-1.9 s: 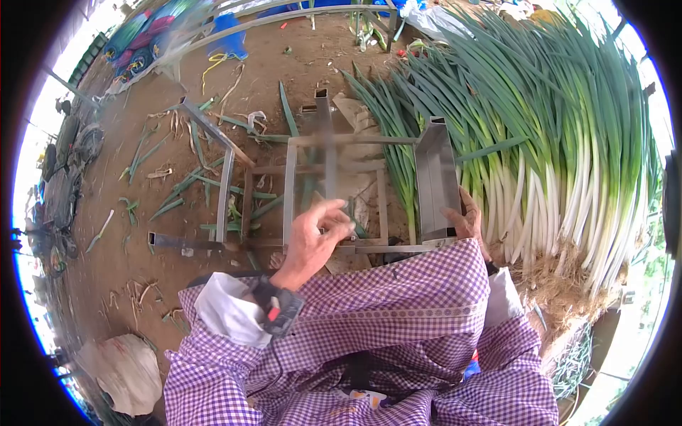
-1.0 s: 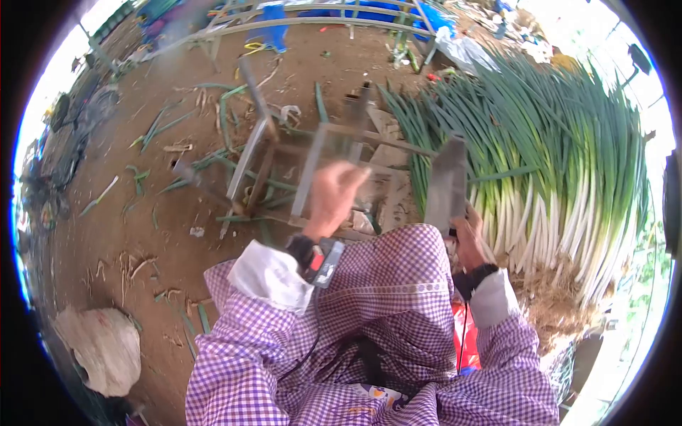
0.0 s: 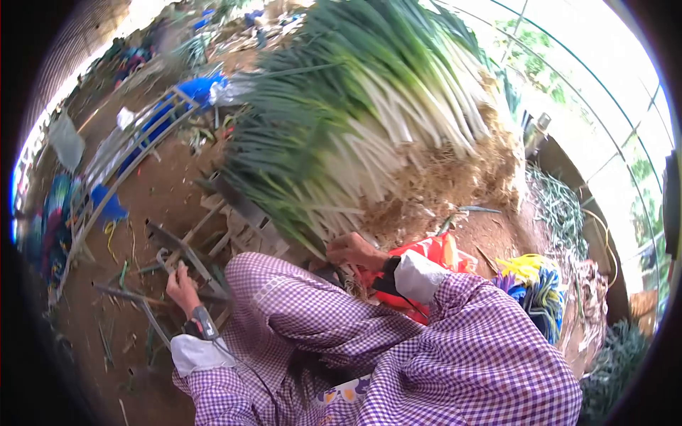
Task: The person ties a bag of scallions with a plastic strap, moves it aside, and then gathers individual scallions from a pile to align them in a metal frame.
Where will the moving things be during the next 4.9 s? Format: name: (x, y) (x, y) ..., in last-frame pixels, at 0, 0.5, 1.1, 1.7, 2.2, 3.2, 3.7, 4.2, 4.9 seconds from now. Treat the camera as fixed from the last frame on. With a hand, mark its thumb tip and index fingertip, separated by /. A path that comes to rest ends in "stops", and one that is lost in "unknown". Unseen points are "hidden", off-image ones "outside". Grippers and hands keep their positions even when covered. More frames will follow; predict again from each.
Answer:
large bunch of scallions: hidden hidden hidden (413, 106) (393, 125) (384, 177) (347, 191) (331, 216) (327, 214)
left hand: (180, 263)/(186, 268) (200, 263)/(188, 251) (383, 222)/(373, 204) (416, 169)/(417, 172) (397, 196)/(406, 197) (404, 237)/(403, 232) (393, 256)/(389, 250) (365, 240)/(369, 241) (366, 241)/(368, 243)
right hand: (331, 257)/(329, 253) (452, 163)/(450, 155) (473, 143)/(472, 143) (423, 195)/(426, 194) (457, 137)/(464, 133) (409, 286)/(409, 281) (409, 303)/(398, 298) (430, 211)/(425, 213) (452, 147)/(457, 143)

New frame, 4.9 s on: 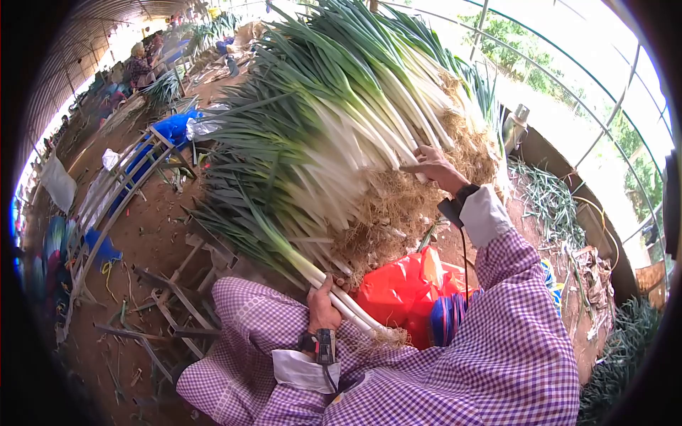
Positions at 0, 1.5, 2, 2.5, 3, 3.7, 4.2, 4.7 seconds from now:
large bunch of scallions: (286, 251) (294, 256) (289, 252) (291, 255) (303, 259) (308, 262) stops
left hand: (326, 274)/(329, 275) (333, 284)/(335, 278) (333, 284)/(336, 281) (333, 285)/(335, 279) (338, 289)/(337, 281) (335, 284)/(336, 280) (334, 285)/(335, 282) (344, 290)/(337, 278)
right hand: (405, 168)/(413, 161) (384, 260)/(381, 258) (422, 179)/(429, 171) (393, 268)/(410, 250) (377, 326)/(379, 309) (375, 316)/(373, 311) (378, 325)/(378, 319) (373, 329)/(370, 326)

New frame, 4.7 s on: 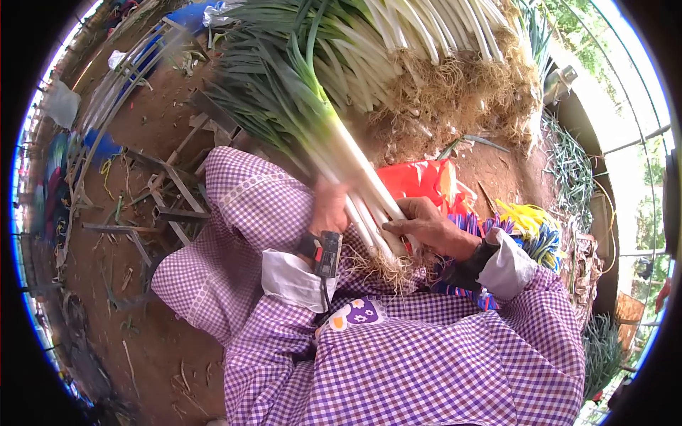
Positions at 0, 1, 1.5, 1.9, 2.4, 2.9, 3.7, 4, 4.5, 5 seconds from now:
large bunch of scallions: (322, 133) (315, 128) (325, 137) (340, 160) (215, 119) (99, 217) (191, 224) (188, 226) (197, 226) (198, 212)
left hand: (360, 171)/(353, 158) (356, 176)/(344, 163) (334, 159)/(344, 151) (307, 150)/(335, 135) (122, 151)/(150, 107) (77, 257)/(75, 233) (185, 227)/(189, 219) (166, 217)/(161, 214) (174, 208)/(167, 209) (177, 208)/(171, 209)
right hand: (386, 224)/(382, 222) (359, 238)/(357, 229) (394, 265)/(394, 247) (439, 298)/(434, 269) (365, 219)/(347, 177) (162, 164)/(152, 163) (232, 160)/(227, 158) (234, 162)/(229, 156) (235, 163)/(230, 162) (212, 191)/(194, 174)

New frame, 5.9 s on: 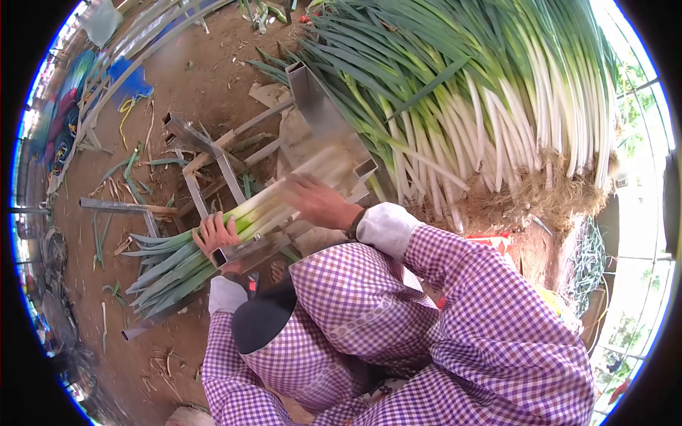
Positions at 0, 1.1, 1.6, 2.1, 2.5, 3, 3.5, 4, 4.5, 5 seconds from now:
small bunch of scallions: hidden hidden hidden hidden (603, 97) (621, 138) (571, 185) (568, 195) (580, 209) (560, 212)
left hand: (230, 220)/(219, 212) (229, 221)/(218, 212) (227, 224)/(214, 210) (209, 261)/(193, 240) (205, 304)/(194, 279) (175, 229)/(162, 200) (555, 236)/(550, 237) (530, 251)/(529, 245) (543, 268)/(534, 265) (538, 278)/(533, 271)
right hand: (297, 212)/(285, 198) (317, 204)/(317, 200) (435, 221)/(433, 209) (605, 167)/(616, 163) (600, 172)/(607, 169) (598, 202)/(601, 186) (511, 291)/(519, 269) (530, 298)/(529, 281) (550, 307)/(544, 289) (521, 310)/(528, 288)

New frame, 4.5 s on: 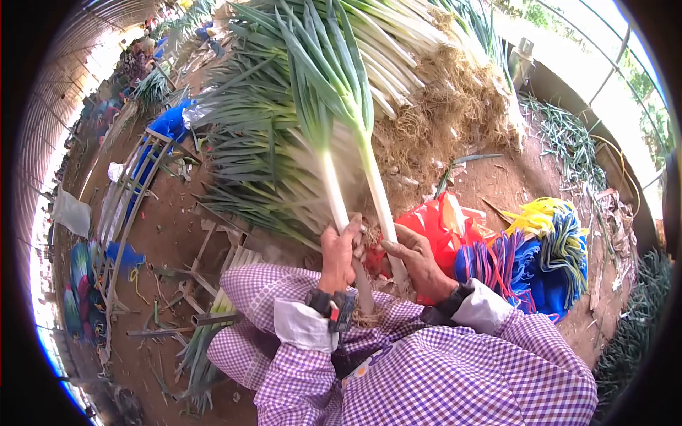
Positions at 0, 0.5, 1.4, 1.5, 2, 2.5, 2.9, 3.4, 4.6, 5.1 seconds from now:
small bunch of scallions: (343, 151) (341, 168) (328, 183) (330, 189) (318, 201) (278, 214) (225, 246) (109, 300) (189, 302) (192, 301)
left hand: (358, 217)/(359, 219) (369, 226)/(367, 224) (373, 228)/(365, 213) (370, 227)/(364, 215) (349, 217)/(346, 203) (305, 222)/(304, 207) (207, 240)/(215, 218) (91, 315)/(86, 299) (192, 302)/(192, 300) (184, 300)/(173, 298)
right hand: (387, 242)/(379, 230) (384, 261)/(385, 238) (385, 275)/(382, 250) (383, 279)/(378, 253) (370, 281)/(360, 279) (361, 298)/(355, 291) (350, 299)/(341, 289) (176, 273)/(172, 258) (222, 254)/(220, 252) (233, 250)/(229, 249)

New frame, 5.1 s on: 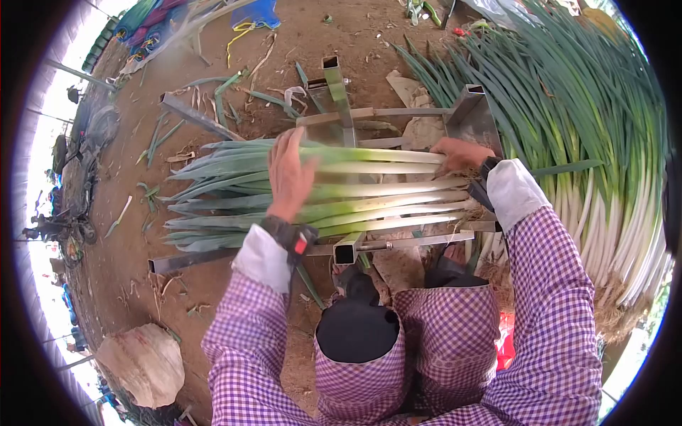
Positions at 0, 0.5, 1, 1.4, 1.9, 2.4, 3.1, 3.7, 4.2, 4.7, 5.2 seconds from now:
large bunch of scallions: (325, 211) (325, 211) (325, 211) (333, 210) (337, 206) (341, 203) (339, 197) (337, 201) (339, 198) (328, 199) (478, 356)
small bunch of scallions: (320, 160) (323, 177) (329, 177) (332, 181) (338, 181) (340, 185) (340, 182) (339, 183) (339, 181) (320, 176) (485, 349)
single scallion: hidden hidden hidden (335, 167) (368, 130) (563, 95) (556, 241) stops
single scallion: hidden hidden hidden hidden hidden hidden hidden (518, 187) (512, 183) (513, 256) (528, 278)
left hand: (315, 152)/(300, 129) (317, 176)/(305, 166) (317, 172)/(307, 157) (327, 192)/(320, 164) (345, 198)/(336, 168) (346, 198)/(339, 176) (339, 195)/(334, 175) (340, 195)/(335, 173) (343, 197)/(337, 175) (332, 185)/(322, 161) (568, 304)/(559, 271)
right hand: (439, 176)/(430, 163) (440, 182)/(432, 163) (396, 167)/(399, 163) (396, 167)/(402, 165) (428, 127)/(434, 113) (571, 161)/(574, 157) (504, 230)/(514, 219) (501, 228)/(513, 220) (493, 215)/(503, 214) (490, 317)/(494, 305) (505, 322)/(504, 313)

